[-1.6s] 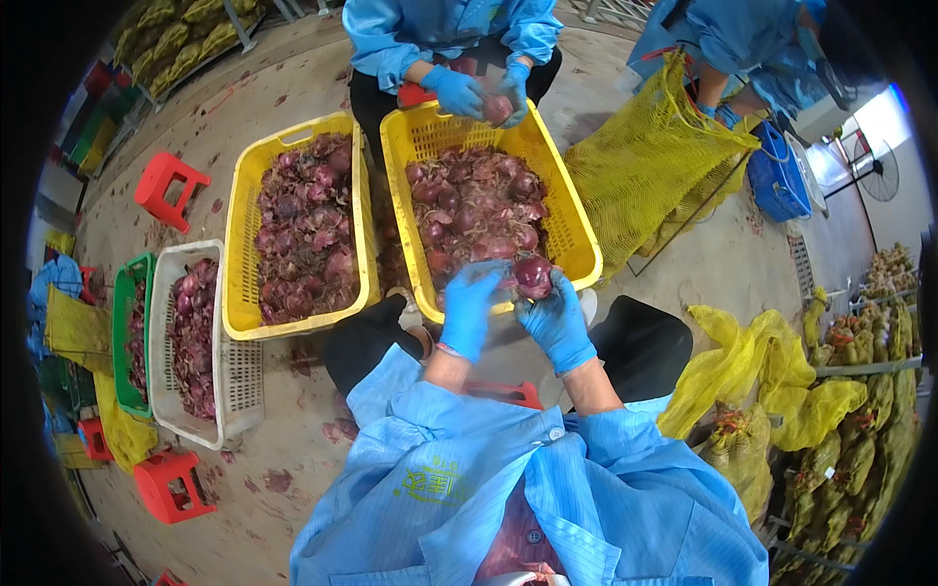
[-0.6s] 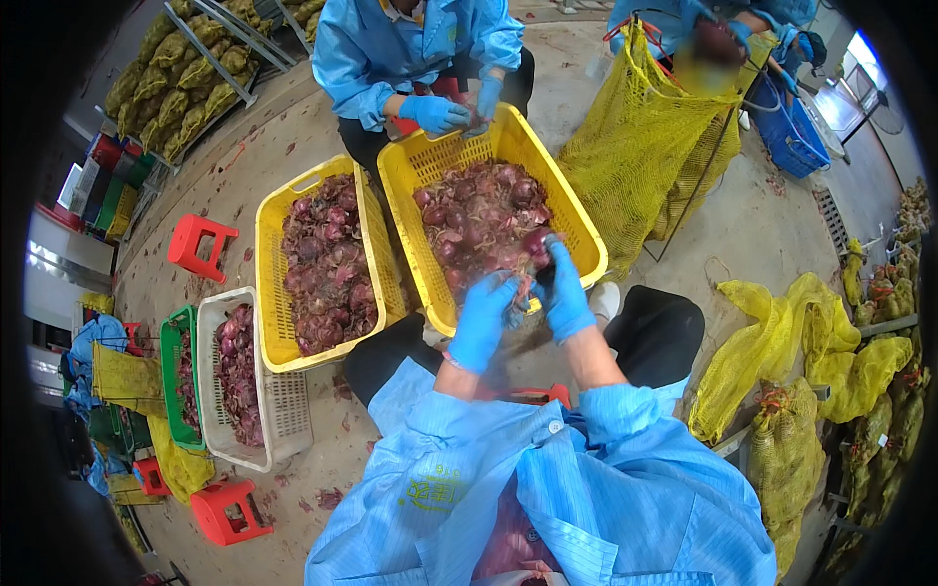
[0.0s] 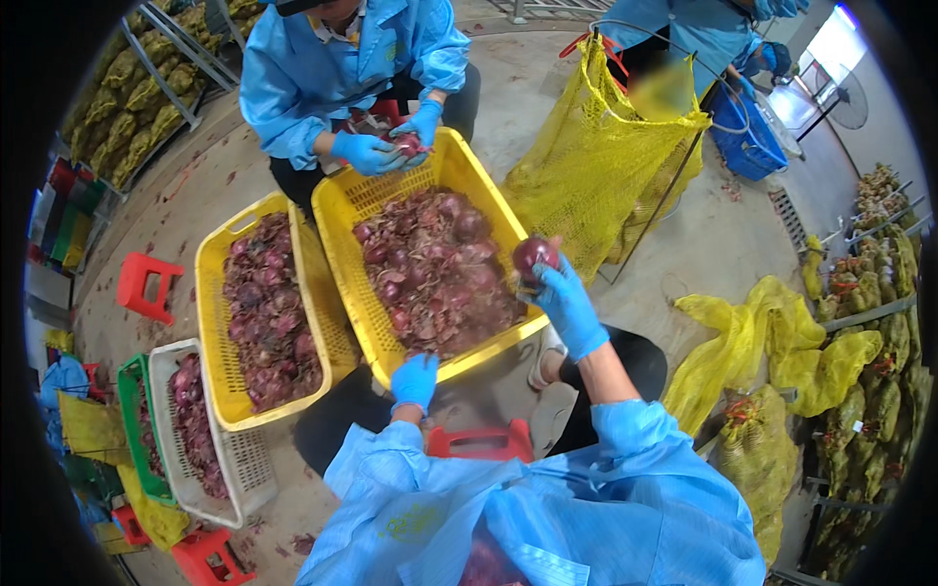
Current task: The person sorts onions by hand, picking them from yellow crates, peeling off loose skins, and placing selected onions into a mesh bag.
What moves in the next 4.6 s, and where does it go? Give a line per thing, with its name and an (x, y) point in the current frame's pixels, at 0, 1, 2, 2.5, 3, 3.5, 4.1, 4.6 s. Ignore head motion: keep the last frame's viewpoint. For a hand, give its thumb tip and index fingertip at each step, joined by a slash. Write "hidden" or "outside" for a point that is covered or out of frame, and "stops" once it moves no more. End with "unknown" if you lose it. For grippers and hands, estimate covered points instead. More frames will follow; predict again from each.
glossy dark red onion: (535, 259) (496, 249) hidden hidden hidden hidden hidden hidden
dark blemished onion: hidden hidden hidden hidden (472, 342) (448, 349) (452, 349) (286, 322)
left hand: (435, 356)/(428, 360) (436, 353)/(433, 362) (437, 358)/(434, 371) (436, 355)/(432, 367) (440, 358)/(432, 363) (452, 356)/(411, 335) (457, 353)/(410, 338) (447, 356)/(441, 367)
right hand: (538, 268)/(535, 247) (521, 241)/(502, 237) (472, 349)/(457, 336) (486, 305)/(486, 307) (461, 348)/(463, 332) (429, 322)/(428, 337) (446, 328)/(438, 329) (410, 346)/(414, 341)

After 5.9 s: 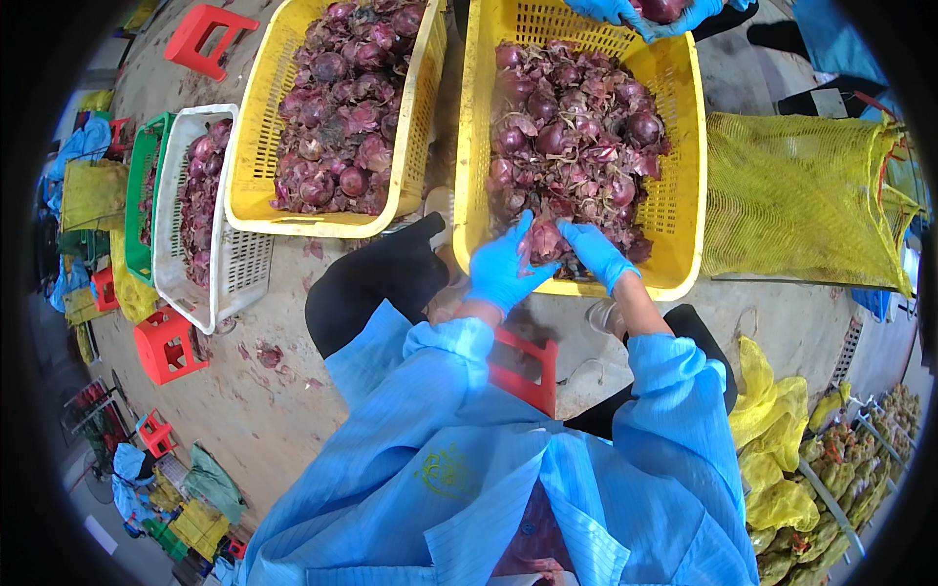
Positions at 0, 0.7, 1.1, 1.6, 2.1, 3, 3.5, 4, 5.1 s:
bright purple-red onion: (542, 239) (550, 239) (542, 240) (562, 234) (610, 225) (697, 209) (884, 196) hidden hidden
left hand: (555, 265)/(525, 209) (557, 265)/(529, 207) (543, 262)/(529, 211) (525, 244)/(521, 241) (525, 242)/(518, 220) (526, 247)/(517, 250) (524, 245)/(514, 250) (526, 244)/(514, 251) (536, 254)/(525, 259)
right hand: (558, 224)/(554, 236) (560, 232)/(552, 228) (532, 232)/(546, 213) (597, 220)/(564, 214) (631, 207)/(603, 205) (720, 206)/(693, 183) (877, 180)/(887, 181) (861, 174)/(852, 178) (613, 256)/(607, 254)

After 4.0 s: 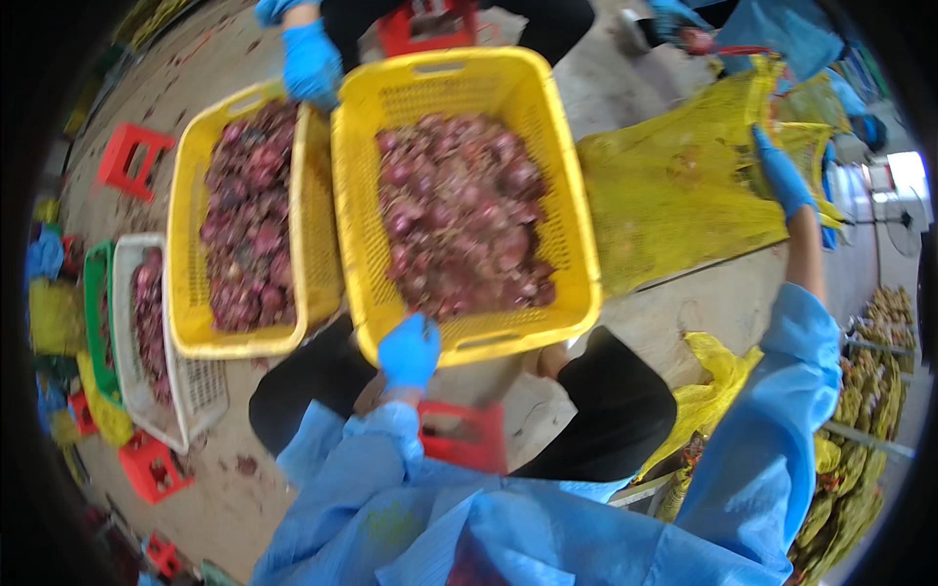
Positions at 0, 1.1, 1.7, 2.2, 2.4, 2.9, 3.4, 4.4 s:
greyish red onion: hidden (455, 286) (457, 298) (237, 262) hidden hidden hidden hidden
pinkish red onion: hidden (521, 242) (521, 242) (521, 242) (521, 242) (521, 242) (511, 268) (482, 264)
right hand: (751, 131)/(745, 139) (526, 305)/(521, 304) (467, 300)/(464, 295) (410, 245)/(423, 220) (511, 306)/(526, 296) (509, 311)/(521, 294) (503, 278)/(509, 277) (502, 253)/(466, 254)

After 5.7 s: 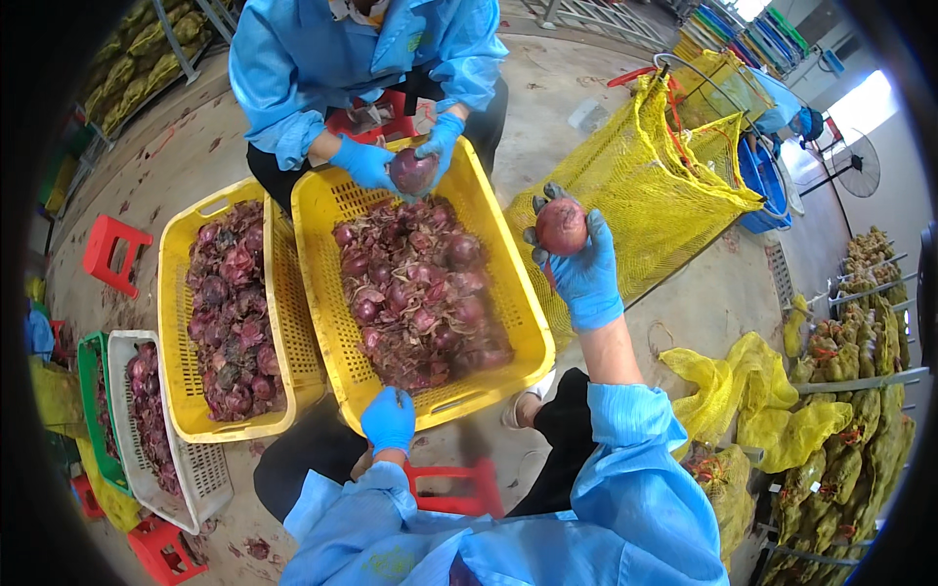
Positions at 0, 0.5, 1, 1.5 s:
pinkish red onion: (561, 226) (481, 301) (497, 299) (252, 332)
left hand: (403, 392)/(398, 400) (444, 306)/(444, 278) (493, 311)/(484, 281) (237, 330)/(263, 316)
right hand: (601, 212)/(556, 191) (496, 279)/(471, 271) (512, 280)/(488, 276) (487, 278)/(481, 263)

